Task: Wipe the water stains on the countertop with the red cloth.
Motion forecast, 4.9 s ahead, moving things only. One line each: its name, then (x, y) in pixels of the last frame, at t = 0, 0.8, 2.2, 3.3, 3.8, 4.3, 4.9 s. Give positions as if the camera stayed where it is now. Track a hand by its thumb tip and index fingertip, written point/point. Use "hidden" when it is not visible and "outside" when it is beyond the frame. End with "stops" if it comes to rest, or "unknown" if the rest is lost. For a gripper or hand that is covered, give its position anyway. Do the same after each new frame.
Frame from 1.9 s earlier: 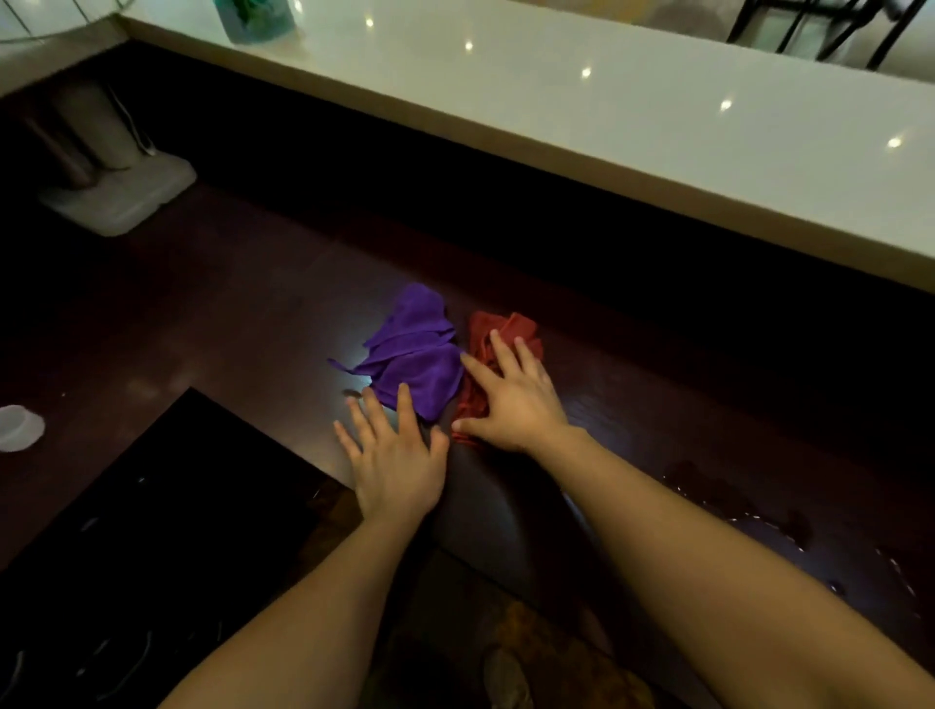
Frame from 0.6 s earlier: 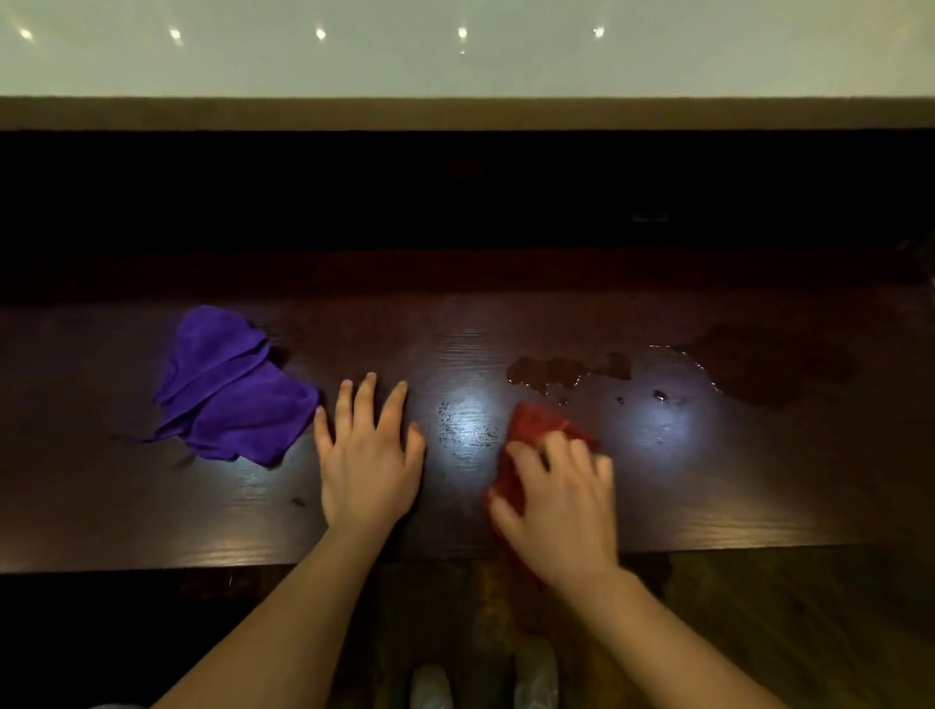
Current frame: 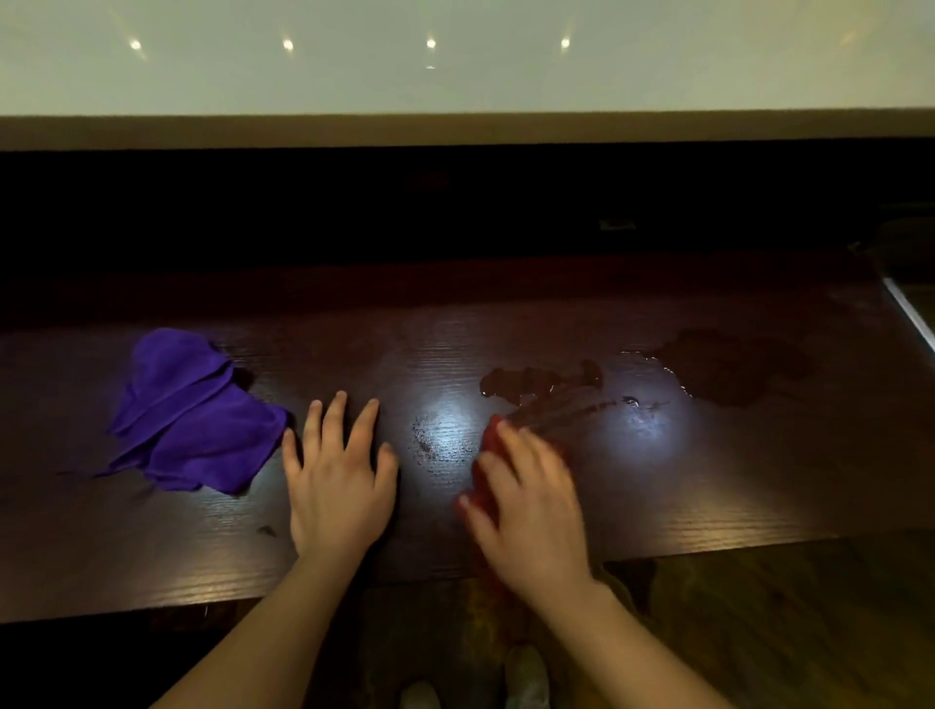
red cloth: (507, 468) (583, 401) (469, 454) (422, 422) (433, 451) (452, 442) (607, 369)
left hand: (382, 445)/(366, 402) (386, 446)/(361, 407) (377, 442)/(361, 408) (373, 447)/(361, 408) (379, 445)/(363, 405) (396, 463)/(381, 416) (489, 455)/(463, 400)
right hand: (469, 497)/(486, 460) (566, 392)/(579, 363) (460, 458)/(452, 414) (417, 464)/(412, 419) (435, 491)/(425, 449) (453, 480)/(449, 437) (592, 391)/(607, 361)

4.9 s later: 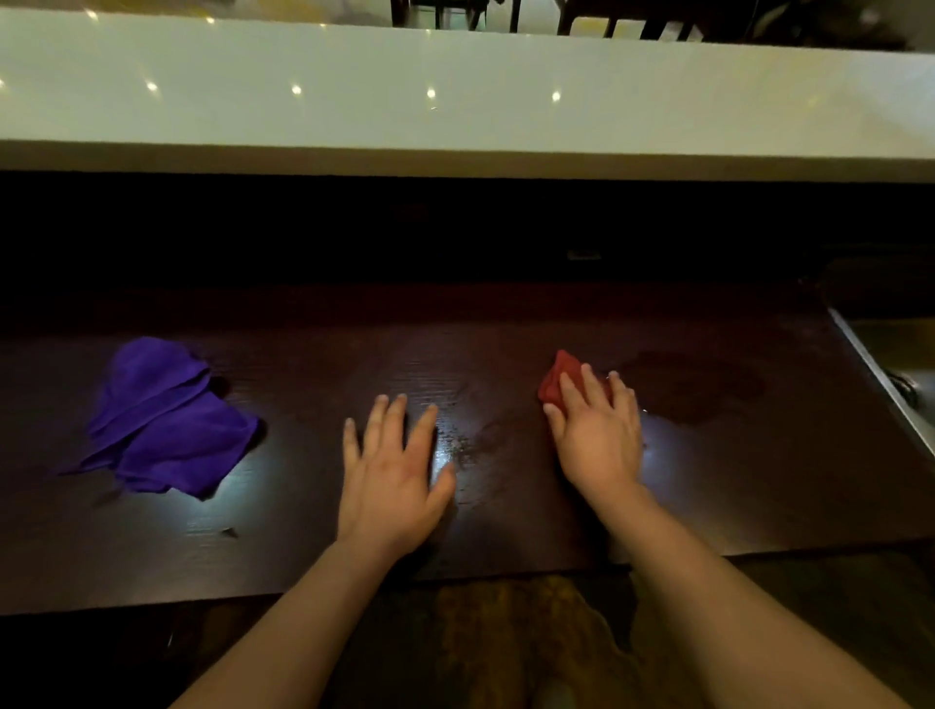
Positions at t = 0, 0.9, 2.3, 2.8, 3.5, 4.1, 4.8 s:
red cloth: (567, 386) (601, 429) (713, 407) (669, 350) (602, 319) (543, 368) (648, 356)
left hand: (448, 463)/(427, 412) (535, 453)/(504, 415) (535, 451)/(501, 414) (535, 447)/(505, 406) stops
right hand: (552, 407)/(569, 379) (595, 462)/(595, 424) (711, 413)/(717, 394) (664, 361)/(657, 336) (592, 332)/(592, 310) (553, 383)/(535, 359) (647, 373)/(643, 348)

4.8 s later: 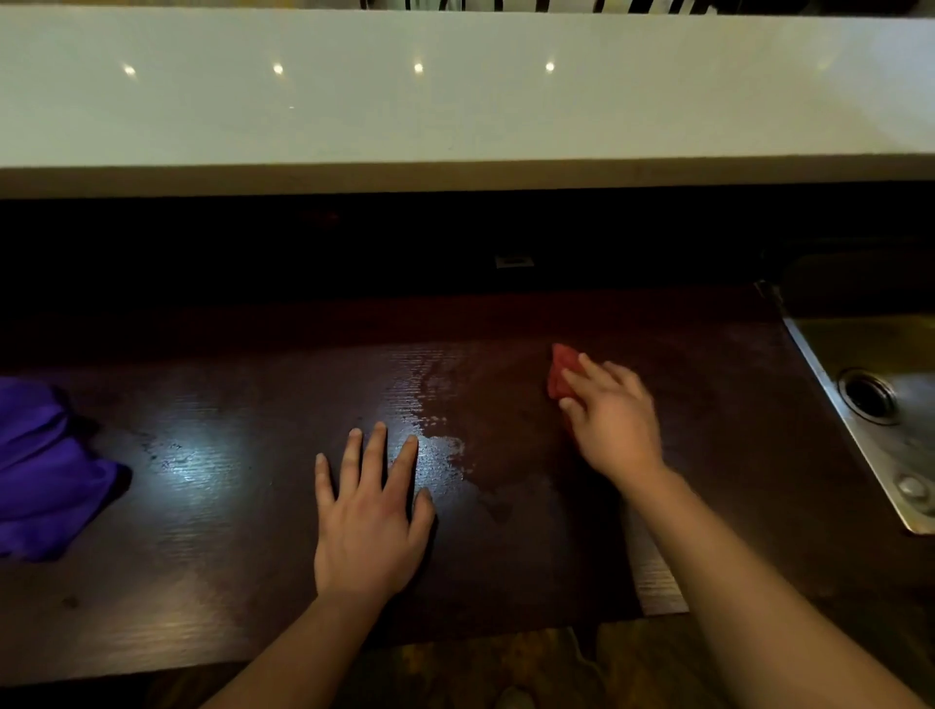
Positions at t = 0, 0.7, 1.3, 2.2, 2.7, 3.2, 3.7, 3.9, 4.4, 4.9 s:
red cloth: (570, 380) (553, 436) (602, 422) (501, 358) (510, 378) (520, 442) (461, 474) (529, 373) (480, 373) (441, 363)
left hand: (423, 488)/(407, 442) (419, 490)/(406, 444) (422, 490)/(406, 444) (419, 488)/(397, 434) (417, 483)/(391, 429) (416, 482)/(393, 432) (415, 484)/(396, 435) (413, 484)/(396, 437) (414, 483)/(389, 432) (411, 480)/(384, 431)
right hand: (568, 401)/(567, 370) (545, 466)/(553, 432) (585, 451)/(598, 418) (491, 376)/(496, 349) (508, 399)/(510, 375) (523, 388)/(509, 385) (453, 525)/(446, 476) (519, 403)/(526, 372) (481, 404)/(477, 372) (447, 390)/(439, 364)

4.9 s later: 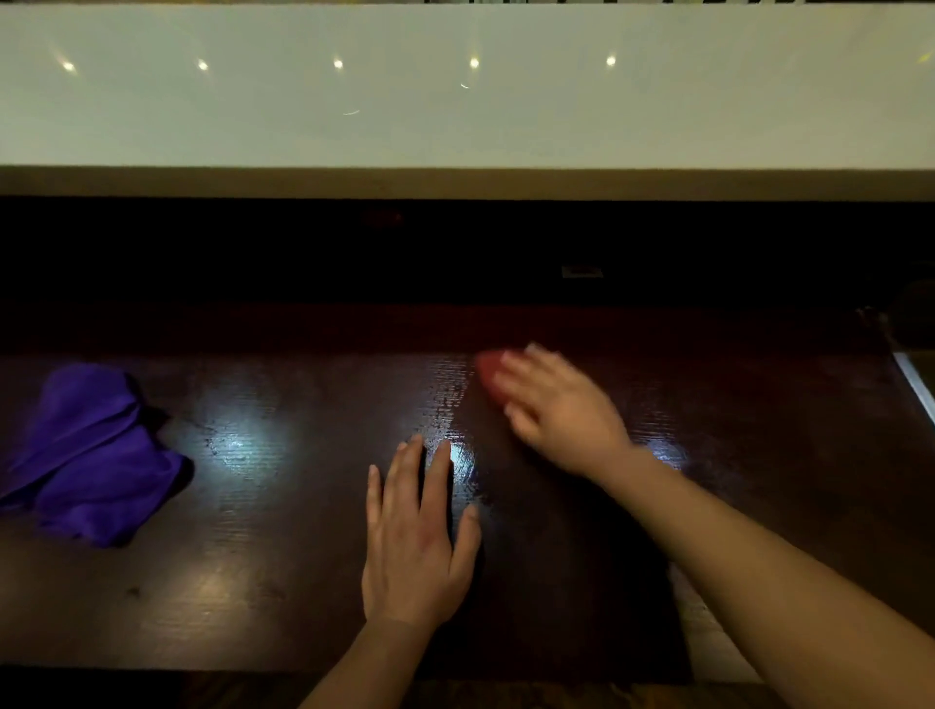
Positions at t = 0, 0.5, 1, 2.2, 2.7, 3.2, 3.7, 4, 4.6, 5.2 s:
red cloth: (503, 377) (511, 364) (511, 360) (590, 480) (516, 467) (454, 439) (432, 349) (411, 432) (539, 347) (594, 384)
left hand: (468, 503)/(442, 447) (469, 505)/(444, 450) (469, 503)/(442, 445) (477, 505)/(450, 451) (472, 501)/(446, 448) (387, 498)/(379, 445) (346, 502)/(338, 450) stops
right hand: (508, 407)/(500, 378) (516, 395)/(507, 366) (498, 386)/(498, 355) (587, 530)/(580, 484) (511, 513)/(502, 468) (451, 483)/(450, 440) (426, 381)/(424, 351) (421, 470)/(412, 436) (526, 367)/(534, 343) (575, 408)/(590, 382)

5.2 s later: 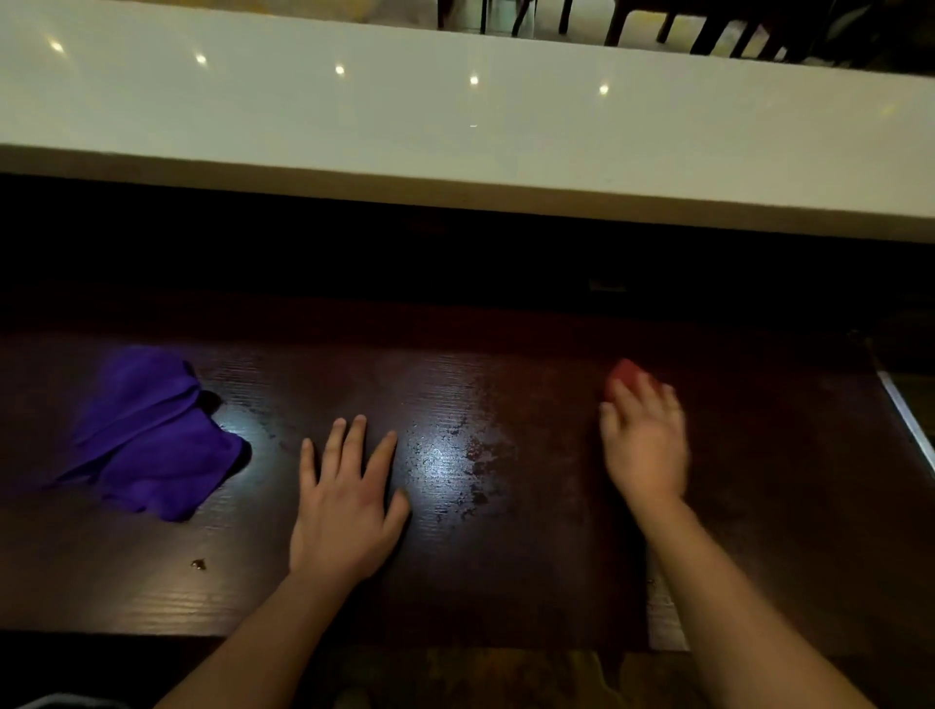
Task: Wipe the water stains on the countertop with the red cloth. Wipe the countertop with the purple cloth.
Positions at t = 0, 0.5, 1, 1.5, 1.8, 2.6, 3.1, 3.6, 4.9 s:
red cloth: (628, 386) (413, 458) (280, 344) (277, 383) stops
purple cloth: (152, 434) (152, 434) (152, 434) (152, 434) (145, 421) (401, 445) (407, 356) (369, 463) (504, 537)
left hand: (398, 489)/(385, 438) (343, 489)/(337, 439) (332, 519)/(323, 461) (337, 529)/(330, 476) (332, 527)/(313, 444) (341, 524)/(325, 466) (334, 519)/(319, 460) (290, 515)/(272, 457) (430, 473)/(428, 427)
right hand: (608, 407)/(619, 385) (432, 477)/(414, 454) (284, 328)/(268, 314) (165, 420)/(165, 355) (151, 447)/(120, 418) (387, 463)/(393, 413) (368, 375)/(386, 327) (332, 517)/(331, 450) (496, 592)/(487, 522)

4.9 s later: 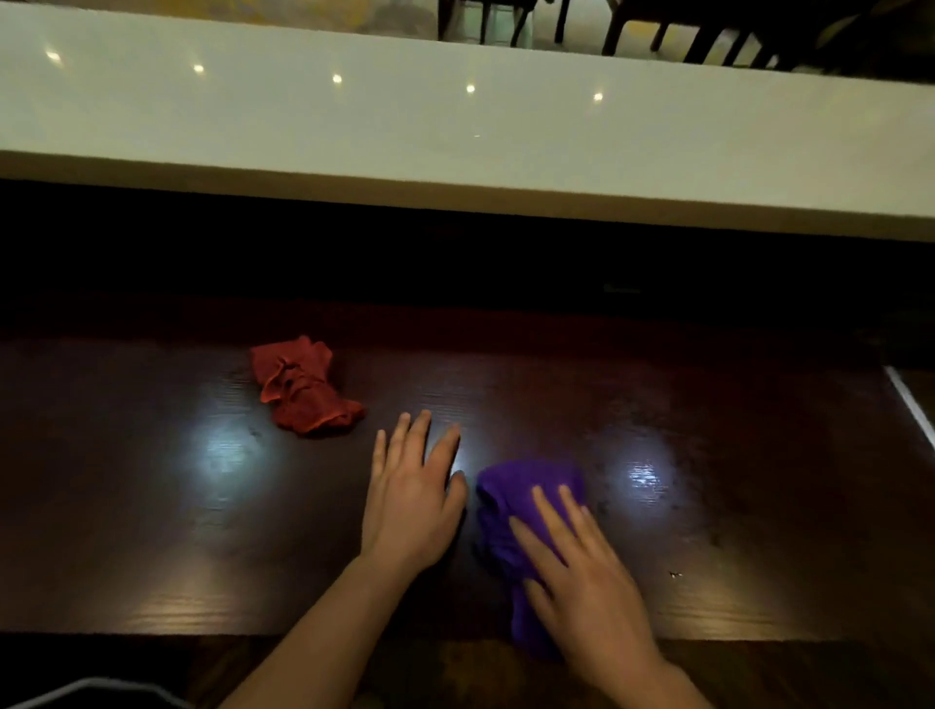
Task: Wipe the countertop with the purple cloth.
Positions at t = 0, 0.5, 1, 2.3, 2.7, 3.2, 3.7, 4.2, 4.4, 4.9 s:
purple cloth: (530, 534) (576, 527) (559, 478) (653, 485) (685, 443) (739, 405) (743, 365) (672, 354) (611, 430) (572, 407)
left hand: (459, 471)/(454, 427) (490, 483)/(476, 438) (473, 474)/(467, 447) (507, 484)/(488, 432) (533, 469)/(489, 428) (540, 463)/(499, 412) (533, 466)/(497, 421) stops
right hand: (526, 587)/(515, 519) (568, 558)/(562, 502) (562, 515)/(546, 463) (630, 520)/(637, 472) (649, 459)/(662, 426) (706, 412)/(719, 384) (709, 371)/(720, 347) (648, 359)/(652, 333) (619, 475)/(600, 430) (585, 447)/(569, 404)

